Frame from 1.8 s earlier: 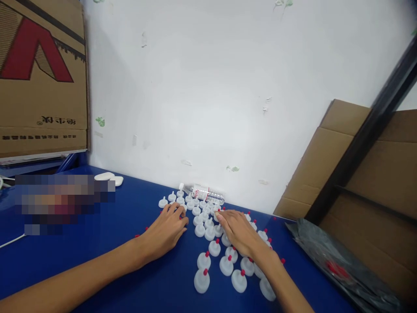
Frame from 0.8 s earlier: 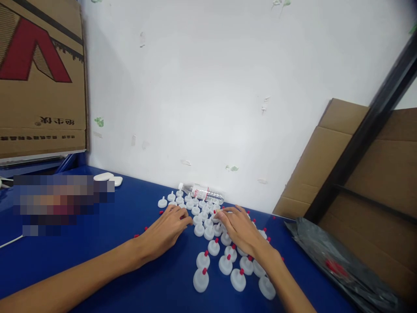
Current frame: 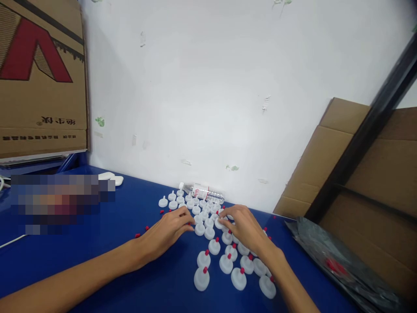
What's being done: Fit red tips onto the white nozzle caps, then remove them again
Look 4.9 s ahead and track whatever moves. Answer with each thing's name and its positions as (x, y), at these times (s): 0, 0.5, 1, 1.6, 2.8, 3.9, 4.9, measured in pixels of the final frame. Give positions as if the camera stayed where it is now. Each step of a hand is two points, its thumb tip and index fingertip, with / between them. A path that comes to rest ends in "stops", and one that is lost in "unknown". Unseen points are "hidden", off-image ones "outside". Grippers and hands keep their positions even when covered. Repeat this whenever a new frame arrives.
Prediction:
white nozzle cap: (220, 223) (210, 221) (204, 226) (202, 224) (223, 217) hidden hidden
white nozzle cap: hidden hidden hidden hidden hidden (217, 228) (208, 223)
small red tip: (194, 225) (195, 226) (196, 227) (195, 223) (222, 210) hidden hidden
left hand: (191, 226)/(195, 228) (194, 222)/(194, 224) (194, 224)/(197, 228) (195, 224)/(195, 226) (184, 216)/(185, 219) (179, 217)/(191, 221) (196, 225)/(198, 224)
right hand: (220, 219)/(220, 220) (212, 220)/(206, 215) (202, 231)/(198, 224) (200, 232)/(196, 218) (223, 213)/(224, 212) (214, 228)/(215, 226) (208, 226)/(205, 224)

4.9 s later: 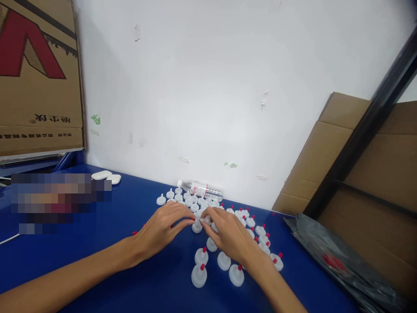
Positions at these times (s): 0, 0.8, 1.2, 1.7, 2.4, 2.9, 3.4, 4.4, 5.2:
white nozzle cap: (205, 220) (202, 223) (200, 222) (197, 218) (215, 212) (213, 219) hidden hidden hidden
small red tip: (195, 220) hidden hidden (191, 215) (209, 210) (211, 215) hidden hidden hidden
left hand: (193, 222)/(195, 221) (194, 226)/(199, 226) (193, 224)/(195, 226) (189, 216)/(194, 220) (184, 209)/(187, 211) (180, 208)/(190, 193) (181, 209)/(188, 200) (179, 216)/(178, 219) (179, 215)/(177, 221)
right hand: (205, 223)/(203, 221) (201, 226)/(198, 223) (202, 230)/(196, 214) (197, 227)/(192, 209) (214, 211)/(212, 208) (210, 218)/(211, 220) (208, 224)/(210, 229) (210, 218)/(204, 224) (210, 214)/(205, 215)

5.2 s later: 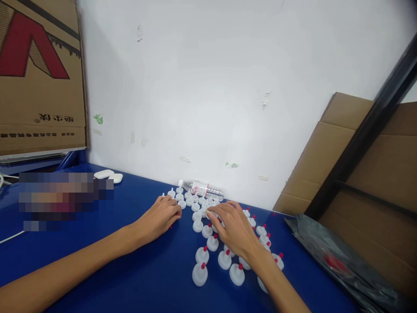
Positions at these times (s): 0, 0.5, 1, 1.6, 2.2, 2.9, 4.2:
white nozzle cap: (210, 215) (211, 215) (208, 213) (202, 216) (196, 227) (210, 215) hidden
small red tip: hidden hidden hidden (195, 215) (188, 228) (209, 209) hidden
left hand: (180, 215)/(179, 220) (180, 218)/(180, 223) (187, 211)/(195, 210) (193, 215)/(197, 215) (191, 221)/(187, 231) (181, 213)/(179, 215) (193, 218)/(199, 218)
right hand: (211, 214)/(206, 214) (208, 217)/(206, 213) (209, 220)/(201, 205) (204, 225)/(197, 209) (199, 232)/(187, 220) (211, 217)/(205, 216) (199, 233)/(197, 227)

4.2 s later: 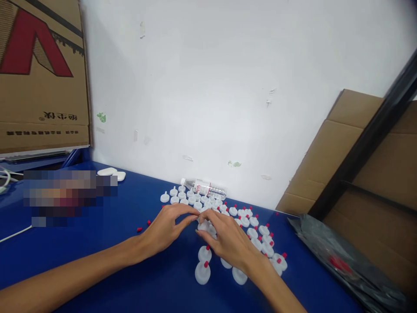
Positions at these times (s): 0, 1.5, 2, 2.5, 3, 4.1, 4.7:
white nozzle cap: (203, 224) (196, 229) stops
white nozzle cap: (198, 215) (198, 215) (198, 215) (204, 215) (209, 215) (209, 219) (206, 218)
left hand: (195, 216)/(201, 217) (181, 202)/(179, 208) (171, 202)/(173, 207) (169, 206)/(171, 210) (167, 202)/(165, 207) (189, 210)/(193, 210) (193, 217)/(198, 212)
right hand: (202, 231)/(200, 225) (198, 229)/(191, 227) (201, 227)/(196, 214) (203, 223)/(196, 217) (210, 217)/(203, 210) (206, 223)/(202, 218) (207, 224)/(202, 212)

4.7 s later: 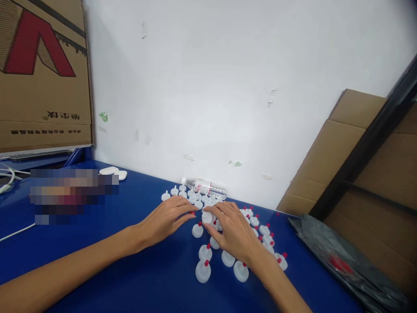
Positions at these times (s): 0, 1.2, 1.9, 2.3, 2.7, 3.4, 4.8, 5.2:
white nozzle cap: (207, 217) (205, 216) (190, 219) stops
white nozzle cap: hidden hidden hidden hidden (213, 205) (216, 207) (200, 217) (197, 216)
left hand: (194, 216)/(199, 211) (199, 212)/(200, 220) (190, 210)/(196, 208) (163, 196)/(163, 202) (164, 202)/(164, 206) (164, 204)/(164, 207) (195, 209)/(191, 226) (196, 210)/(191, 226)
right hand: (208, 223)/(203, 211) (200, 222)/(197, 207) (209, 217)/(203, 206) (209, 217)/(205, 207) (216, 210)/(208, 201) (216, 211)/(212, 204) (211, 225)/(193, 216) (215, 228)/(191, 221)

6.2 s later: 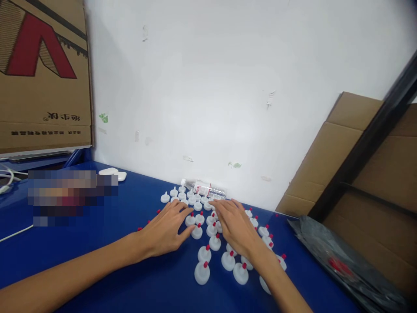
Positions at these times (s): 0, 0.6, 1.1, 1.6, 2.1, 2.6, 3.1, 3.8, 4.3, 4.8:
white nozzle cap: (197, 232) (225, 232) hidden hidden hidden hidden hidden hidden hidden hidden
white nozzle cap: (190, 220) (220, 218) hidden hidden hidden hidden hidden hidden hidden hidden
white nozzle cap: hidden hidden hidden (216, 207) (214, 208) (219, 196) (214, 203) (210, 203) (205, 207) (211, 204)
small red tip: (199, 225) (227, 226) hidden hidden hidden hidden hidden hidden hidden hidden
small red tip: (192, 214) (215, 212) hidden hidden hidden hidden hidden hidden hidden hidden
small red tip: hidden (141, 228) (141, 228) (142, 226) (142, 225) (160, 207) (205, 201) stops
left hand: (194, 227)/(196, 212) (225, 218)/(228, 216) (216, 202)/(221, 201) (148, 221)/(153, 211) (145, 223)/(145, 228) (157, 207)/(164, 214) (207, 201)/(209, 204) (206, 201)/(205, 202) (202, 203)/(201, 218) (204, 201)/(204, 206)
right hand: (221, 213)/(208, 204) (238, 200)/(228, 193) (233, 201)/(224, 199) (215, 208)/(215, 204) (214, 210)/(217, 210) (219, 199)/(219, 193) (215, 209)/(213, 197) (211, 208)/(204, 195) (214, 208)/(199, 198) (213, 205)/(207, 202)

